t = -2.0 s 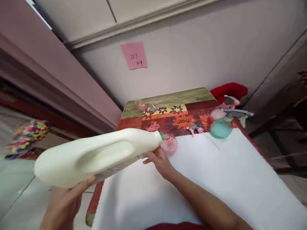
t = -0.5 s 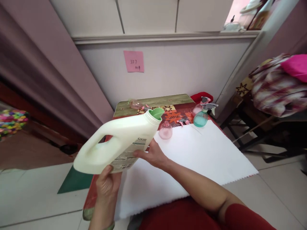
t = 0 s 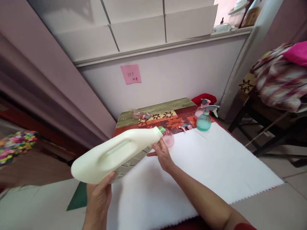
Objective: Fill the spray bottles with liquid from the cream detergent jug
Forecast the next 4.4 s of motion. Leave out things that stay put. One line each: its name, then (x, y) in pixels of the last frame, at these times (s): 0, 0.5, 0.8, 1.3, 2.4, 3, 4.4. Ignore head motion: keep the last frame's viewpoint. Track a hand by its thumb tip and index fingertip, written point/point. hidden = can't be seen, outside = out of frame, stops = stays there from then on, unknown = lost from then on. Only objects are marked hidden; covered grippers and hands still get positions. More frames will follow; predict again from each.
cream detergent jug: (117, 155) (118, 149) (120, 146) (119, 144) (115, 145) (115, 143) (117, 142)
right hand: (153, 143)/(152, 138) (154, 140)/(152, 137) (156, 139)/(153, 135) (157, 139)/(154, 136) (152, 145)/(151, 140) (147, 160)/(151, 158) (147, 161)/(151, 159)

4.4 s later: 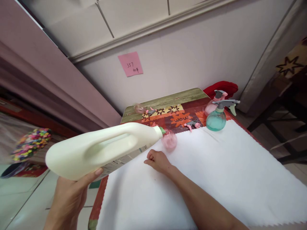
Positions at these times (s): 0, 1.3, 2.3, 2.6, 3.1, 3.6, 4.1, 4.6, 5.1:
cream detergent jug: (103, 150) (103, 150) (102, 150) (102, 150) (122, 153) (119, 143) (116, 147) stops
pink spray bottle: (169, 141) (169, 141) (169, 141) (169, 141) (169, 141) (169, 141) (169, 141) (167, 140) (160, 141)
pink and grey spray head: (192, 125) (192, 125) (192, 125) (192, 125) (192, 125) (192, 125) (192, 125) (190, 124) (189, 93)
left hand: (104, 164)/(90, 145) (103, 164)/(88, 144) (104, 164)/(83, 142) (103, 163)/(82, 143) (116, 172)/(107, 158) (120, 169)/(121, 164) (147, 172)/(146, 166) (175, 149)/(161, 137) (164, 149)/(157, 135)
right hand: (145, 162)/(149, 161) (146, 163)/(149, 160) (146, 163)/(149, 160) (145, 162)/(149, 160) (144, 157)/(145, 143) (114, 156)/(123, 136) (148, 144)/(151, 130) (188, 126)/(195, 125) (180, 99)/(179, 104)

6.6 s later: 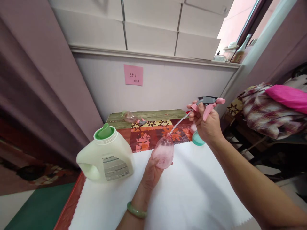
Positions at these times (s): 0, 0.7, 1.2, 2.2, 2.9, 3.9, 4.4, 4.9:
pink and grey spray head: (207, 104) (175, 122) (180, 127) (182, 129) hidden (157, 136) (156, 136) (172, 138)
teal spray bottle: (198, 138) (198, 138) (198, 138) (198, 138) (198, 138) (200, 133) (184, 125) (184, 126)
left hand: (158, 157)/(160, 143) (151, 156)/(165, 147) (150, 153)/(175, 157) (154, 156)/(167, 148) (174, 162)/(157, 146) (170, 159)/(162, 149) (169, 157)/(160, 148) (172, 160)/(162, 147)
right hand: (197, 102)/(194, 105) (170, 126)/(168, 130) (172, 129)/(168, 134) (175, 129)/(174, 135) unknown

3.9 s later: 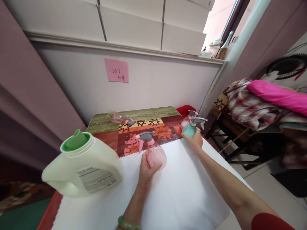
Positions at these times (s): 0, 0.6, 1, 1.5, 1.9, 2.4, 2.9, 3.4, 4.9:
pink spray bottle: (156, 157) (154, 156) (157, 156) (186, 137) (193, 134) stops
pink and grey spray head: (145, 138) (144, 137) (162, 138) (194, 127) (199, 122) stops
teal spray bottle: (190, 130) (175, 123) stops
pink spray bottle: (117, 118) (117, 118) (117, 118) (117, 118) (117, 118) (117, 118) (116, 121) (125, 126) (175, 193)
pink and grey spray head: (130, 122) (130, 122) (130, 122) (130, 122) (130, 122) (130, 122) (128, 125) (141, 120) (198, 158)
left hand: (161, 162)/(152, 151) (159, 159)/(151, 150) (163, 163)/(152, 149) (162, 162)/(153, 150) (160, 161)/(154, 155) (155, 160)/(150, 154) (153, 162)/(149, 155) (149, 157)/(139, 151) (177, 199)/(159, 180)
right hand: (182, 133)/(194, 127) (169, 127)/(180, 121) (160, 161)/(162, 147) (181, 142)/(189, 134) (190, 135)/(199, 131) (161, 138)/(163, 131) (127, 131)/(130, 122) (136, 121)/(142, 123) (182, 149)/(185, 162)

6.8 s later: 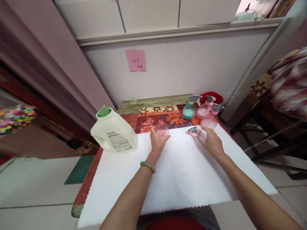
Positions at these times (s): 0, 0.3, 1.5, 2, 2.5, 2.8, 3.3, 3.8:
cream detergent jug: (114, 133) (114, 133) (114, 133) (115, 135) (119, 135) (124, 143) (121, 144) (121, 136)
left hand: (170, 136)/(157, 127) (174, 137)/(159, 126) (103, 153)/(95, 152) (104, 137)/(101, 137) (102, 135)/(98, 136) (105, 140)/(101, 140) (72, 167)/(95, 152) (92, 157)/(101, 141)
right hand: (198, 136)/(201, 128) (186, 140)/(188, 133) (143, 150)/(145, 146) (143, 150)/(144, 147) (140, 154)/(148, 138) (138, 144)/(142, 132) (137, 141)/(138, 134) (144, 131)/(140, 126)

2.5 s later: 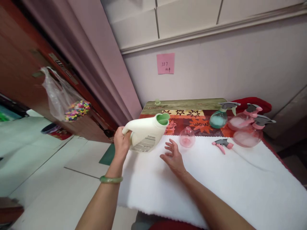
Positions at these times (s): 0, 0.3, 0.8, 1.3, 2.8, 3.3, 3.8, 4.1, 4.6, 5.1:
cream detergent jug: (145, 134) (149, 143) (146, 144) (148, 137) (145, 129) (146, 127) (147, 126) (147, 125) stops
left hand: (131, 131)/(128, 131) (134, 136)/(130, 135) (110, 154)/(125, 144) (125, 150)/(130, 136) unknown
right hand: (161, 155)/(169, 141) (161, 146)/(165, 134) (160, 142)/(161, 135) (168, 135)/(164, 129) (178, 128)/(175, 123) stops

